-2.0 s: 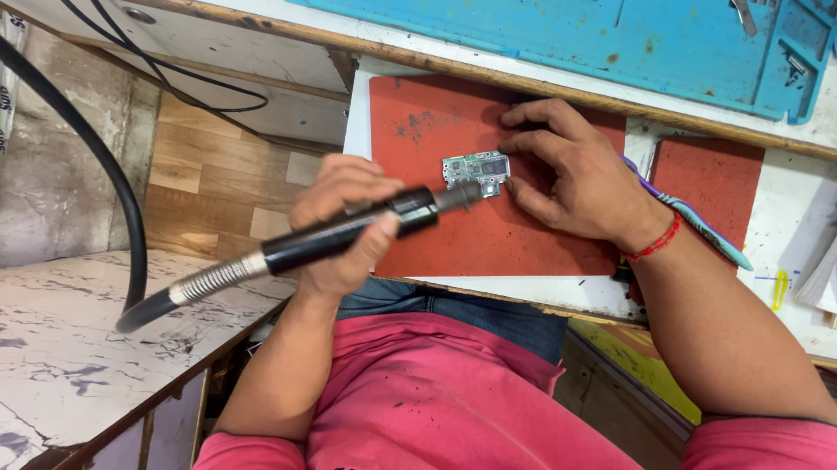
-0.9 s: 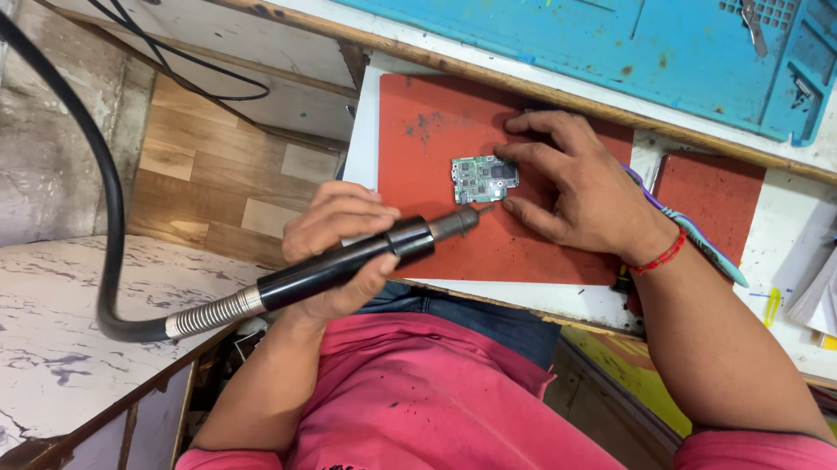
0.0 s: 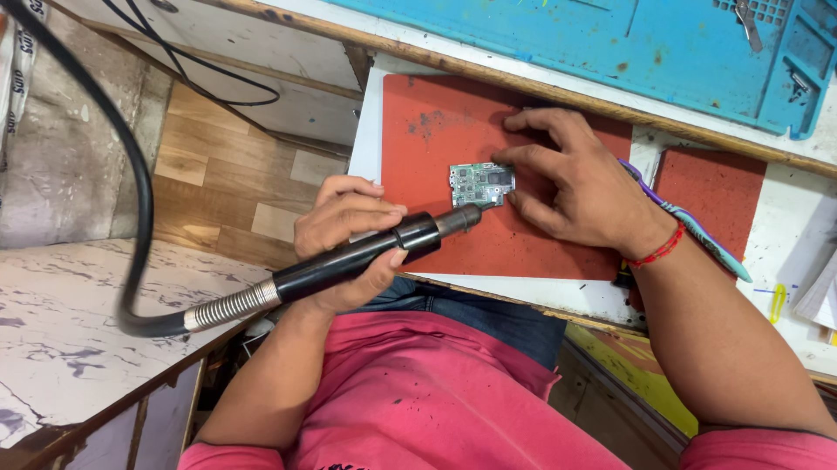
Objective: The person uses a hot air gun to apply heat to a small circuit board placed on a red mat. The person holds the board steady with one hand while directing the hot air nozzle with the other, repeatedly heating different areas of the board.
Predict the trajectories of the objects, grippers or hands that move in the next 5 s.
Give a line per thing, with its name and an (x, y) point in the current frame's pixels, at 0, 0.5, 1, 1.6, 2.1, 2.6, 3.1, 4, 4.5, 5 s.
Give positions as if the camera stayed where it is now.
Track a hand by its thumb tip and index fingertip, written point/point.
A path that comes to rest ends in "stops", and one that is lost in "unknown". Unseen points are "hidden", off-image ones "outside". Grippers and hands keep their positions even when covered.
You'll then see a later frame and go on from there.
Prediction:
black hot air gun: (343, 264) (342, 261) (339, 229) (361, 241) (362, 240) (357, 236) (357, 232) (336, 213) stops
left hand: (410, 252)/(395, 219) (406, 249)/(396, 213) (399, 203)/(386, 175) (416, 227)/(405, 197) (420, 229)/(411, 197) (415, 223)/(407, 190) (416, 219)/(408, 191) (390, 187)/(383, 166) (393, 190)/(385, 166) (397, 201)/(390, 178)

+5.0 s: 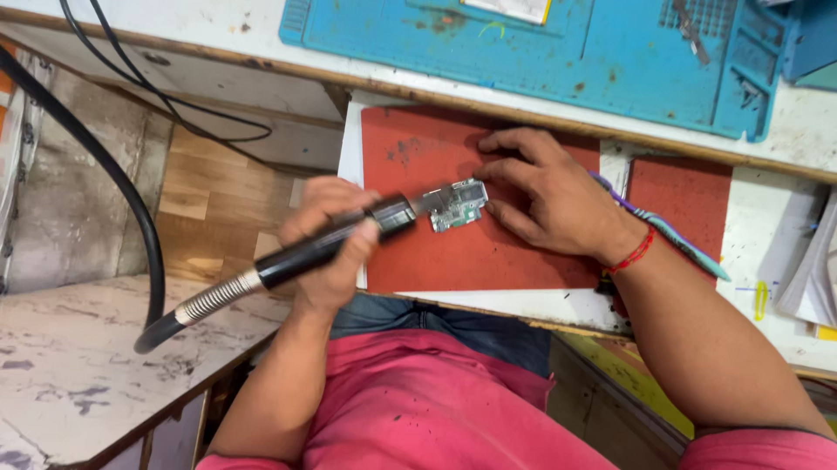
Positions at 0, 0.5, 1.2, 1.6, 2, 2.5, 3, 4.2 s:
black hot air gun: (322, 247) (326, 252) (314, 241) (333, 254) (336, 255) (329, 258) (342, 262) (334, 260)
left hand: (376, 227)/(369, 206) (383, 235)/(379, 212) (364, 214)/(356, 197) (387, 237)/(381, 210) (398, 245)/(391, 220) (388, 241)/(381, 215) (399, 250)/(390, 224) (395, 243)/(385, 218)

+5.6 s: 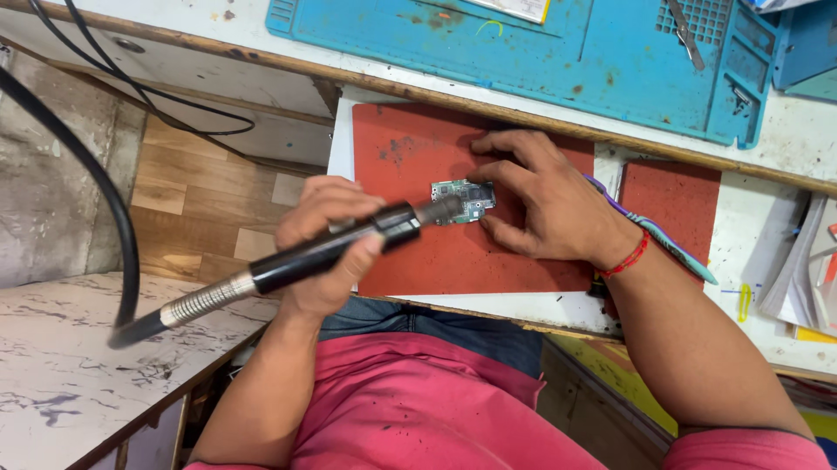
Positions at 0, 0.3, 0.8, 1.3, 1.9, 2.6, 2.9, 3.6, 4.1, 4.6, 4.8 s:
right hand: (492, 224)/(476, 176) (492, 217)/(476, 165) (494, 205)/(478, 166) stops

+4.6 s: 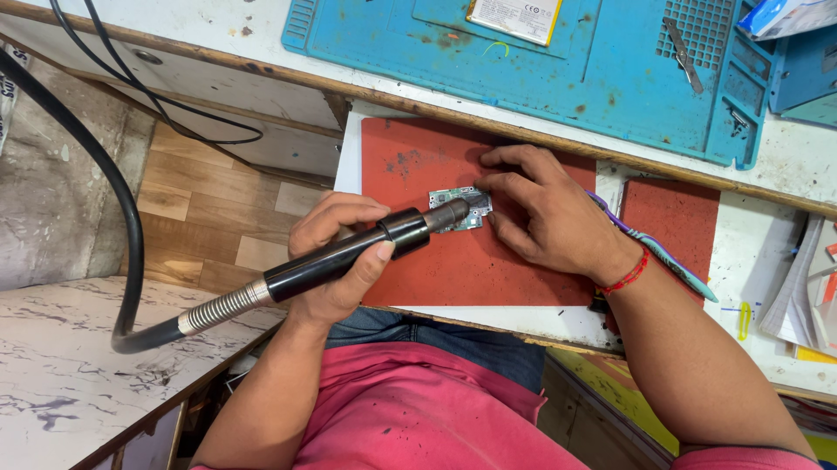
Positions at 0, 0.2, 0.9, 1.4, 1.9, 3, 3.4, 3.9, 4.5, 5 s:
left hand: (389, 245)/(380, 215) (392, 252)/(383, 228) (392, 256)/(385, 227) (394, 252)/(384, 223) (392, 245)/(381, 218) (389, 240)/(376, 213) (389, 245)/(378, 220) (398, 259)/(389, 231) (376, 237)/(368, 214) (386, 242)/(375, 216)

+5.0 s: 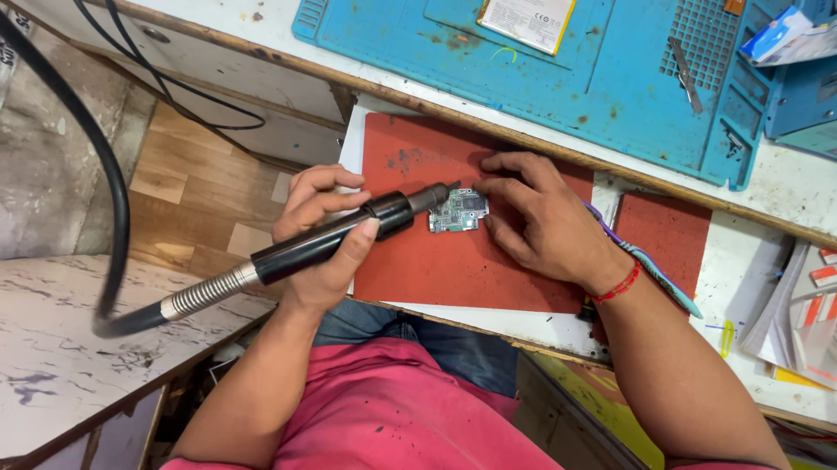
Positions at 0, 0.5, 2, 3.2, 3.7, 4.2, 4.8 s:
right hand: (492, 224)/(478, 186) (492, 223)/(479, 184) (491, 222)/(479, 182) (485, 231)/(474, 181) (474, 237)/(479, 188) (482, 232)/(485, 186) (488, 228)/(480, 177)

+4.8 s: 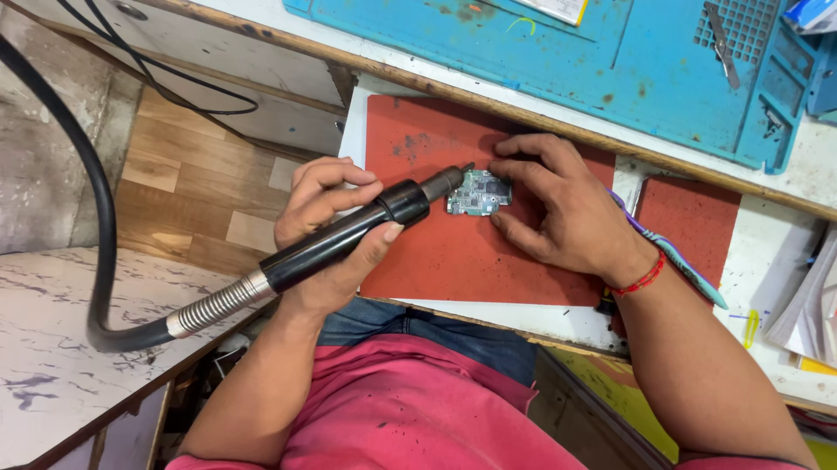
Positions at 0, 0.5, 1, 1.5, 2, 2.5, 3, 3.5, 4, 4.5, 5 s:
black hot air gun: (331, 242) (316, 262) (319, 256) (323, 263) (326, 263) (330, 261) (341, 260) (339, 259) (351, 259) (342, 262) (338, 259)
left hand: (400, 228)/(377, 195) (385, 246)/(372, 219) (380, 239)/(372, 213) (381, 239)/(373, 215) (383, 235)/(374, 212) (386, 231)/(376, 204) (397, 241)/(382, 210) (401, 242)/(386, 207) (410, 253)/(399, 221) (399, 243)/(389, 215) (397, 243)/(386, 213)
right hand: (501, 220)/(493, 166) (513, 207)/(499, 165) stops

